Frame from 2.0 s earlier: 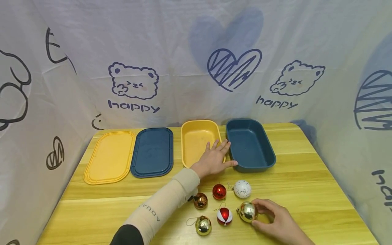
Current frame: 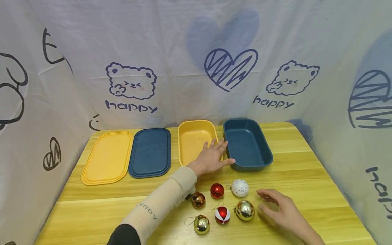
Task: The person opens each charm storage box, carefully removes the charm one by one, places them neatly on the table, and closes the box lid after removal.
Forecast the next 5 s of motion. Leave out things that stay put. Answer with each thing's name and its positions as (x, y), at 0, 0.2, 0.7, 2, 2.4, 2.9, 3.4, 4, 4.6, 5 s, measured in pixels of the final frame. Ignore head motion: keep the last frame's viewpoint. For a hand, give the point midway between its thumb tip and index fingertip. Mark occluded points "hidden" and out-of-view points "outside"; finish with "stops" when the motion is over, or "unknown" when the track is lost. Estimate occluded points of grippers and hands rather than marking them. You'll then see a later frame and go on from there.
right hand: (252, 194) (254, 180) (244, 157) (214, 147) stops

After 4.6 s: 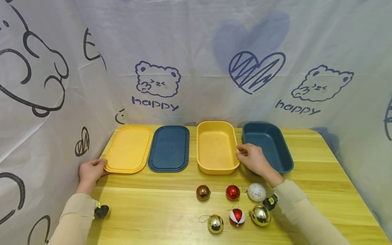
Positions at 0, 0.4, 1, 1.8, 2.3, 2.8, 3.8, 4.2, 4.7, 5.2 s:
yellow box lid: (129, 148) (128, 145) (131, 141) (139, 134) (154, 133) (168, 135) (181, 135) (182, 136) (184, 137) (185, 137)
left hand: (109, 158) (107, 150) (111, 139) (123, 127) (137, 128) (150, 130) (167, 132) (169, 134) (171, 135) (175, 138)
right hand: (233, 149) (233, 149) (233, 149) (233, 149) (233, 149) (232, 149) (232, 144) (217, 128) (194, 116) (185, 114)

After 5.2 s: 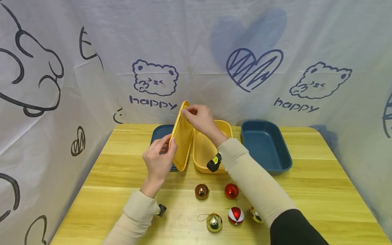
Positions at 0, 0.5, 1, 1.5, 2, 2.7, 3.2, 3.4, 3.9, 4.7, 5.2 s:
yellow box lid: (183, 135) (184, 137) (185, 137) (189, 137) (192, 136) (199, 140) (202, 141) (204, 141) (209, 141) (214, 141) (214, 141)
left hand: (173, 136) (176, 138) (181, 139) (188, 142) (194, 144) (181, 142) (185, 145) (185, 144) (189, 142) (193, 139) (194, 140)
right hand: (183, 112) (179, 115) (186, 117) (190, 119) (197, 120) (209, 122) (215, 124) (218, 125) (226, 129) (228, 131) (227, 132)

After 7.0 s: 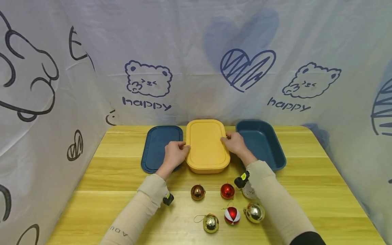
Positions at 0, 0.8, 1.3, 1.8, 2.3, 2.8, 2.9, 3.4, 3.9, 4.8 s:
left hand: (188, 142) (188, 143) (187, 142) (187, 142) (187, 142) (187, 142) (187, 142) (176, 142) (152, 146) (145, 153)
right hand: (220, 135) (220, 134) (220, 133) (241, 127) (268, 133) (274, 141) stops

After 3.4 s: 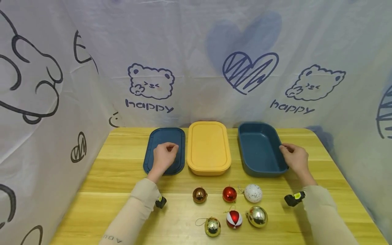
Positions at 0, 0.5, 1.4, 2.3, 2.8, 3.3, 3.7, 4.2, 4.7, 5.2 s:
dark blue box lid: (165, 144) (165, 144) (164, 152) (165, 150) (166, 148) (167, 139) (175, 129) (197, 123) (216, 130) (229, 134)
left hand: (178, 144) (155, 148) (147, 154) (148, 147) (154, 139) (156, 129) (164, 120) (185, 116) (204, 119) (217, 122)

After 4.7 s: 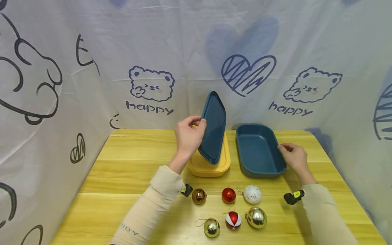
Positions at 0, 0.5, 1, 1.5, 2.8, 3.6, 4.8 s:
dark blue box lid: (213, 127) (226, 132) (228, 134) (229, 136) (231, 137) (235, 135) (252, 142)
left hand: (203, 120) (216, 123) (220, 124) (223, 126) (228, 131) (238, 134) (230, 145)
right hand: (274, 144) (274, 145) (273, 145) (266, 129) (229, 116) (236, 119) (260, 121)

